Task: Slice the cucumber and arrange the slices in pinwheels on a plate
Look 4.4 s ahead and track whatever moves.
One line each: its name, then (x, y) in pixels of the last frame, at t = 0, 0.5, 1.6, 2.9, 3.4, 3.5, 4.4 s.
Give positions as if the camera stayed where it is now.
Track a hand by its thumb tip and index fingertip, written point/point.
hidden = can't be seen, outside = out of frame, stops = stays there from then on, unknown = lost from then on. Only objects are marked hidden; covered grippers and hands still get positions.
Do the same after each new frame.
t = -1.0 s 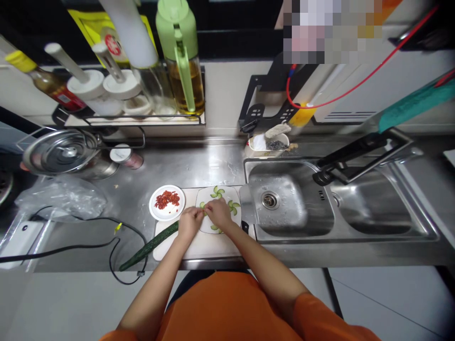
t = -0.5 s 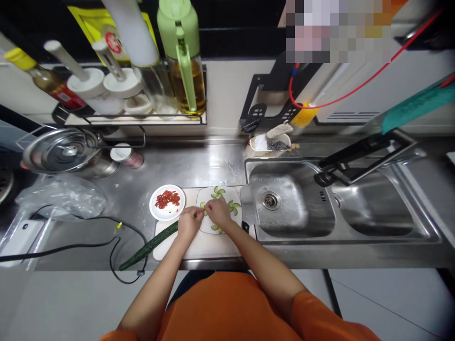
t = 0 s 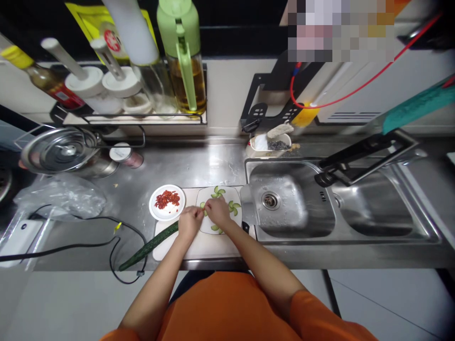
left hand: (201, 211)/(202, 214) (200, 211)/(202, 213) (175, 210)/(175, 213) (219, 194)/(217, 195) (219, 194)/(218, 195) (219, 194)/(218, 194) (173, 206)/(173, 206)
right hand: (208, 205)/(207, 208) (208, 204)/(208, 208) (215, 219)/(214, 223) (228, 206)/(225, 209) (226, 206)/(225, 209) (226, 206)/(225, 209) (221, 212)/(220, 216)

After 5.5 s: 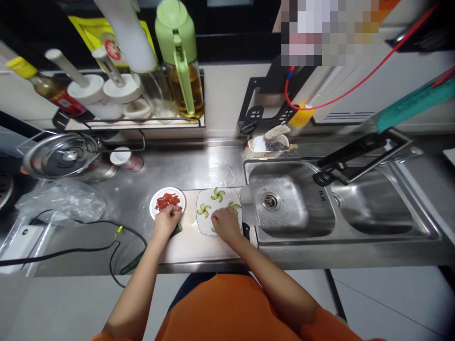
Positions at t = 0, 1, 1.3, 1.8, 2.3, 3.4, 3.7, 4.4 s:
left hand: (180, 211)/(180, 209) (176, 209)/(176, 206) (176, 210)/(176, 207) (201, 210)/(202, 206) (230, 211)/(234, 208) (230, 212)/(234, 209) (230, 211)/(234, 209) (177, 212)/(177, 210)
right hand: (214, 215)/(213, 219) (181, 206)/(180, 208) (188, 206)/(188, 209) (238, 211)/(236, 210) (235, 210)/(235, 211) (235, 212)/(235, 211) (236, 211)/(236, 211) (229, 219)/(228, 221)

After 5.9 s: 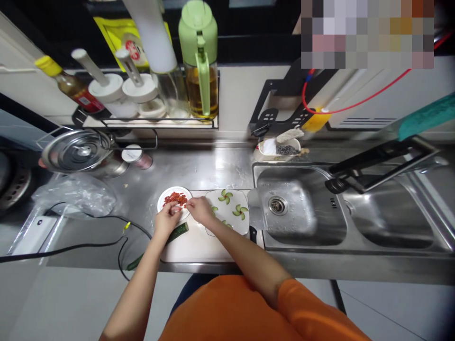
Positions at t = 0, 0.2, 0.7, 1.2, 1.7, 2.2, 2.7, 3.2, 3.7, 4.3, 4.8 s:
small red chili piece: hidden (187, 207) (214, 217) (227, 225) (228, 230) stops
left hand: (180, 210)/(178, 203) (179, 210)/(179, 204) (208, 219)/(208, 217) (218, 224)/(219, 223) (221, 231)/(222, 231) (224, 232)/(226, 234) (224, 230)/(224, 231) (224, 230)/(225, 230) (224, 231)/(225, 231) (212, 229)/(214, 230) (210, 231)/(205, 226)
right hand: (188, 205)/(185, 208) (189, 207)/(186, 207) (214, 216)/(214, 218) (226, 222)/(224, 223) (227, 230)/(226, 232) (231, 231)/(227, 233) (230, 229)/(228, 231) (230, 229)/(228, 231) (231, 229)/(229, 231) (240, 229)/(236, 231) (252, 229)/(247, 223)

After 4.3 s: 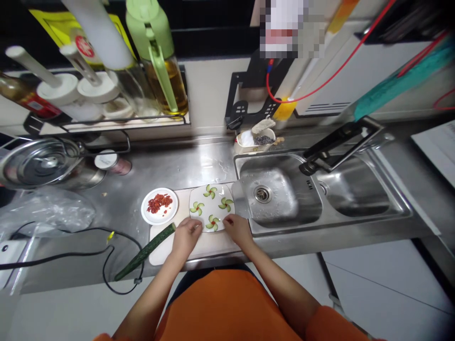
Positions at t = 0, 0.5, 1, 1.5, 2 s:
left hand: (199, 224)/(202, 225) (198, 227)/(194, 222) (201, 224)/(198, 221) (199, 222)/(195, 219) (196, 222)/(192, 219)
right hand: (226, 220)/(224, 223) (238, 218)/(234, 213) (237, 217)/(234, 214) (236, 215)/(232, 211) (226, 210)/(224, 202)

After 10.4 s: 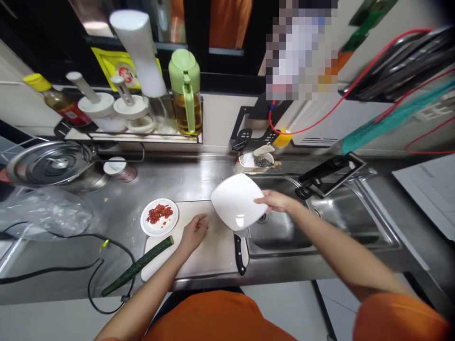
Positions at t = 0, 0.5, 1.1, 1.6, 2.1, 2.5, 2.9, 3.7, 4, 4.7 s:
empty white square plate: (239, 202) (207, 185) stops
long dark green cucumber: (138, 265) (138, 265) (138, 265) (139, 264) (180, 255) (185, 251) (184, 250) stops
kitchen knife with black handle: (239, 238) (239, 238) (239, 238) (237, 227) (238, 227) (218, 236) (220, 232) (217, 234) stops
left hand: (206, 221)/(207, 217) (193, 199)/(191, 196) (193, 198)/(190, 194) (166, 250)/(160, 243) (198, 245)/(200, 233) (202, 237)/(204, 227) (206, 236)/(206, 226) (206, 234)/(208, 228) stops
right hand: (254, 202)/(253, 199) (216, 190)/(217, 188) (218, 191)/(226, 190) (234, 244)/(239, 238) (240, 250)/(239, 236) (230, 259)/(223, 247) (230, 251)/(227, 244) (234, 249)/(223, 241) stops

